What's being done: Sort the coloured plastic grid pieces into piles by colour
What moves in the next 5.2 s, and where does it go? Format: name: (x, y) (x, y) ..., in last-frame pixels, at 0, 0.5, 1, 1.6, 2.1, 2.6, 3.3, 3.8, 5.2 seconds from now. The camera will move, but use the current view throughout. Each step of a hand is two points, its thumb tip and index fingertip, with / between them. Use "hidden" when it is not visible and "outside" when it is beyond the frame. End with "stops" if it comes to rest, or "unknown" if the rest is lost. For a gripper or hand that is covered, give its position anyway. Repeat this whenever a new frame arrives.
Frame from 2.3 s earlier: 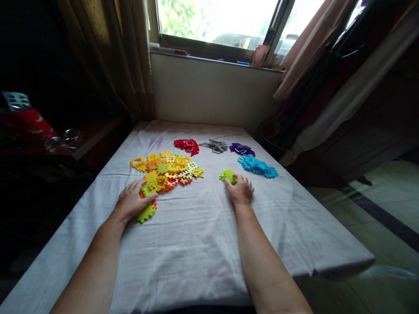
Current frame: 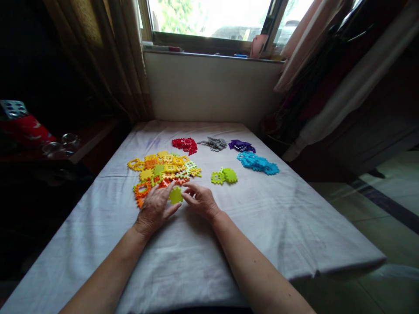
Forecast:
lime green solid square piece: (175, 195) (225, 176) (225, 176) (225, 175) (225, 175) (225, 175) hidden hidden hidden
lime green open frame piece: (157, 181) (157, 181) (157, 181) (143, 187) (139, 186) (177, 195) (220, 175) hidden hidden
orange open frame piece: (142, 189) (142, 189) (136, 191) (127, 188) (108, 202) (114, 198) stops
orange window piece: (141, 201) (141, 201) (141, 201) (141, 201) (141, 201) (141, 201) (141, 201) (147, 198) (149, 198)
left hand: (179, 203)/(176, 183) (150, 196)/(144, 184) (138, 194)/(138, 192) (134, 194)/(139, 190) (141, 191)/(144, 187) (174, 202)/(179, 198) (170, 200)/(175, 186) (150, 191)/(151, 181) (150, 191)/(150, 184)
right hand: (182, 195)/(180, 188) (232, 175)/(230, 171) (233, 175)/(232, 172) (232, 175)/(229, 173) (221, 177)/(218, 173) (184, 194)/(181, 189) (221, 173)/(219, 168) (213, 171)/(215, 164) (217, 169)/(224, 164)

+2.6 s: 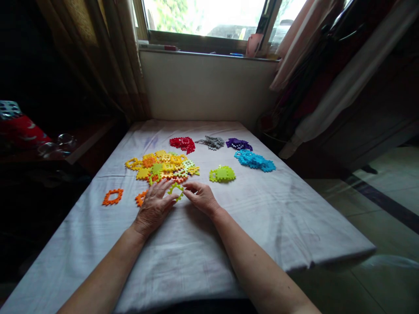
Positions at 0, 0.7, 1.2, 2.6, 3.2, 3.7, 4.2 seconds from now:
lime green open frame piece: (175, 192) (218, 173) hidden hidden hidden hidden hidden
lime green grid piece: hidden hidden hidden hidden (189, 169) (192, 169) (218, 162)
left hand: (173, 199)/(178, 196) (169, 198)/(173, 185) (148, 189)/(150, 180) (148, 190)/(149, 183) stops
right hand: (183, 192)/(180, 187) (219, 171)/(217, 165) (211, 169)/(213, 162) (215, 167)/(221, 162) (183, 183)/(184, 181) (197, 175)/(197, 172) (223, 167)/(222, 166)

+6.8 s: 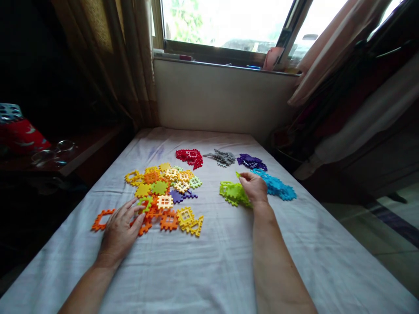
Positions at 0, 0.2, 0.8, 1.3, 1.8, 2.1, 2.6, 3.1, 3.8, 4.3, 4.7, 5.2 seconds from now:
lime green cut-out piece: (145, 203) (141, 205) (190, 202) (232, 184) hidden hidden hidden hidden hidden hidden hidden hidden
lime green window piece: (194, 182) (194, 182) (194, 182) (194, 182) (194, 182) (200, 182) (198, 182) (220, 177) hidden hidden hidden hidden
lime green triangular piece: hidden hidden hidden hidden hidden hidden hidden hidden (180, 169) (180, 171) (180, 170) (212, 171)
yellow arched frame piece: hidden hidden hidden hidden hidden hidden hidden (187, 174) (201, 184) (205, 182) stops
left hand: (141, 214)/(142, 209) (140, 213)/(140, 209) (196, 203)/(199, 198) (235, 186)/(238, 185) (200, 186)/(199, 182) (197, 184)/(199, 189) (198, 185)/(197, 187) (224, 178)/(222, 178) (204, 193)/(200, 187) (174, 183)/(178, 184) (180, 177)/(179, 172) (214, 176)/(210, 174)
right hand: (240, 178)/(238, 177) (238, 182)/(236, 180) (258, 180)/(255, 178) (260, 179)/(256, 179) (259, 179)/(255, 178) (259, 178)/(254, 178) stops

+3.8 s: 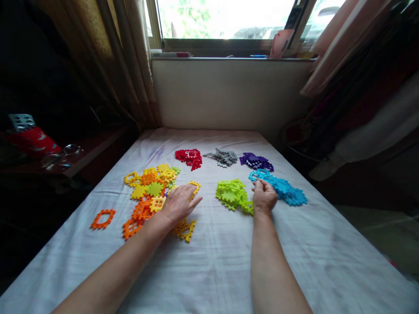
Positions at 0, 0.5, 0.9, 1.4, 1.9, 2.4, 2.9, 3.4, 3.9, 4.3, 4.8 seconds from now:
lime green triangular piece: (175, 171) (176, 172) (176, 172) (209, 173) (220, 180) (218, 181) (218, 181) (218, 181) hidden hidden hidden
lime green grid piece: hidden hidden hidden hidden hidden (176, 171) (174, 171) (196, 176) (222, 181) hidden hidden
left hand: (199, 196)/(197, 189) (170, 184)/(175, 185) (175, 178)/(175, 173) (211, 177)/(207, 176) (222, 179)/(218, 182) (176, 173)/(178, 170) (174, 174)/(169, 171) unknown

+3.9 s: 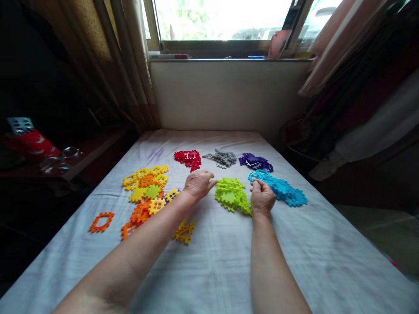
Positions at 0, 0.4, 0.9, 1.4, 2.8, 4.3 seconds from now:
lime green solid square piece: (153, 191) (153, 191) (153, 191) hidden (153, 191) (230, 191)
left hand: (212, 181)/(210, 181) (152, 181)/(154, 179) (155, 182)/(156, 181) (166, 186)/(165, 186) (150, 197)/(153, 188) (152, 186)/(153, 186)

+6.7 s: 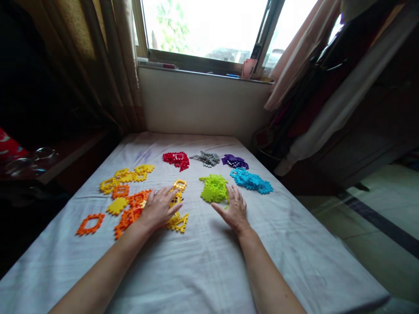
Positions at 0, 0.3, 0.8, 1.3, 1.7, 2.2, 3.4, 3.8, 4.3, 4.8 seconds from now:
orange open frame piece: (90, 224) (90, 224) (90, 224) hidden hidden hidden (108, 221) stops
yellow window piece: (174, 201) (174, 201) (174, 201) (168, 210) (162, 203) (167, 218) stops
yellow triangular piece: (181, 224) (181, 224) (181, 224) (174, 218) (168, 214) hidden hidden hidden hidden hidden
purple triangular piece: hidden hidden hidden hidden hidden (166, 194) (234, 159) hidden hidden hidden
purple solid square piece: (157, 198) (157, 198) (157, 198) (157, 198) (157, 198) (157, 198) (157, 198) (157, 198) (160, 197) (177, 186)
yellow solid square piece: (118, 206) (118, 206) (118, 206) (118, 206) (128, 198) hidden (116, 200) stops
left hand: (178, 203)/(178, 193) (156, 202)/(158, 196) (149, 198)/(152, 197) (110, 202)/(102, 199) (139, 198)/(136, 187) (142, 201)/(142, 194) (150, 203)/(149, 192) (150, 202)/(152, 194) stops
right hand: (213, 202)/(224, 185) (203, 194)/(214, 177) (205, 182)/(215, 172) (163, 231)/(169, 199) (171, 201)/(174, 187) (171, 200)/(170, 203) (234, 157)/(232, 160) (225, 161)/(222, 160) (161, 200)/(157, 193) (173, 192)/(175, 185)

